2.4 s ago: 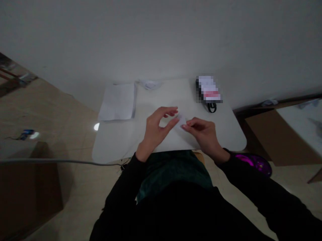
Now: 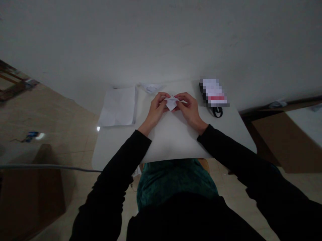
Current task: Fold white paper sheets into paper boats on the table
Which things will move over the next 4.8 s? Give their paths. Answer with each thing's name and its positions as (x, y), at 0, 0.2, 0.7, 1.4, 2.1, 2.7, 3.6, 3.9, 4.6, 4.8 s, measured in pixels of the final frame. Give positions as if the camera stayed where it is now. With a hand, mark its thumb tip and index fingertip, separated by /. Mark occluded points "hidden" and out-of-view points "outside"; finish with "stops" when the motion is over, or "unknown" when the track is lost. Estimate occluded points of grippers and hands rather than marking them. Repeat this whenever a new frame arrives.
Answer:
folded white paper boat: (172, 103) (171, 102) (171, 101) (174, 103) (175, 111) (172, 104) (172, 105) (172, 100) (171, 103) (172, 105)
left hand: (168, 102)/(168, 98) (168, 101)/(169, 98) (173, 102)/(167, 100) (175, 102)/(171, 105) (179, 109)/(172, 112) (172, 99)/(169, 96) (174, 99)/(170, 102) (174, 101)/(167, 102) (170, 98)/(170, 97) (173, 102)/(172, 103)
right hand: (173, 100)/(176, 98) (174, 101)/(175, 100) (175, 104)/(172, 101) (174, 99)/(178, 105) (172, 102)/(174, 106) (171, 103)/(177, 110) (174, 101)/(174, 107) (172, 103)/(173, 104) (171, 103)/(174, 109) (171, 102)/(173, 103)

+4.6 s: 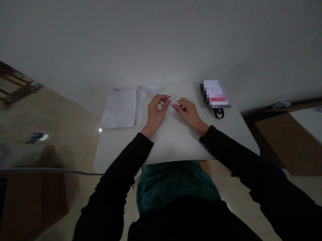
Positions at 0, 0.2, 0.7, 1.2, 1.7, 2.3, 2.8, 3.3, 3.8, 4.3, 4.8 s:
folded white paper boat: (172, 105) (172, 107) (174, 108) (176, 110) (177, 109) (175, 109) (175, 109) (175, 110) stops
left hand: (170, 100)/(170, 99) (174, 104)/(173, 105) (175, 103)/(173, 106) (178, 108)/(177, 109) (175, 110)/(177, 109) (175, 111)/(177, 109) (175, 110)/(177, 109) stops
right hand: (172, 105)/(175, 110) (172, 104)/(174, 105) (175, 105)/(176, 106) (181, 105)/(180, 106) (182, 104)/(181, 106) (180, 103)/(179, 106) stops

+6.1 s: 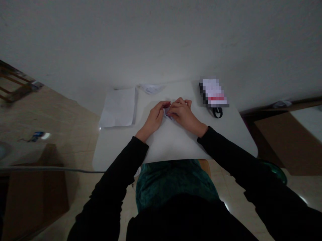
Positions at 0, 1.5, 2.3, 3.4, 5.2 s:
left hand: (164, 108)/(170, 104) (158, 98)/(176, 109) (169, 106)/(171, 97) (170, 103)/(169, 106) (162, 102)/(174, 109)
right hand: (169, 113)/(167, 117) (164, 119)/(165, 121) (166, 110)/(166, 112) (168, 110)/(167, 115) (165, 114)/(167, 118)

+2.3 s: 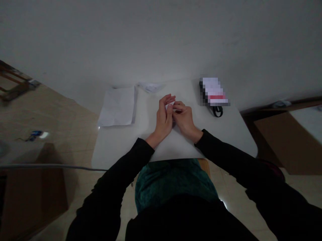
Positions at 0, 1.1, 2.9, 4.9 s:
left hand: (170, 105)/(171, 96) (171, 102)/(170, 105) (162, 101)/(174, 108) (176, 106)/(178, 108)
right hand: (167, 109)/(166, 111) (168, 109)/(167, 114) (166, 113)/(167, 117) (166, 124)/(163, 119)

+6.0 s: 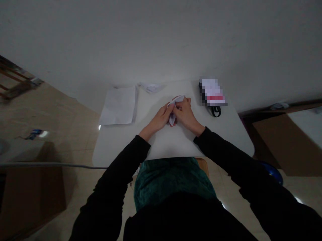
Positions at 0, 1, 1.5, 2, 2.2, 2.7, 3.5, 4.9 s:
folded white paper boat: (174, 108) (167, 103) (165, 102) (165, 103) (167, 104) (166, 103) (165, 102) (172, 101)
left hand: (175, 102)/(178, 111) (167, 103)/(173, 107) (167, 102)/(171, 111) (165, 101)/(169, 105) (167, 101)/(169, 105) (167, 99)/(169, 102) (166, 101)/(170, 111) (168, 101)/(174, 102)

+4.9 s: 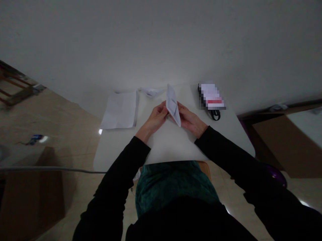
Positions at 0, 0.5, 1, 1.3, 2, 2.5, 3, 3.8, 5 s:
folded white paper boat: (173, 105) (171, 105) (169, 104) (169, 106) (168, 107) (169, 107) (169, 109) (170, 106) (165, 109)
right hand: (170, 105)/(172, 103) (172, 106)/(174, 105) (172, 107)/(174, 105) (171, 108)/(173, 105) (170, 108)/(172, 105) (170, 105)/(170, 107) (168, 105)/(172, 109) (170, 107)/(171, 107) (172, 113)/(166, 110)

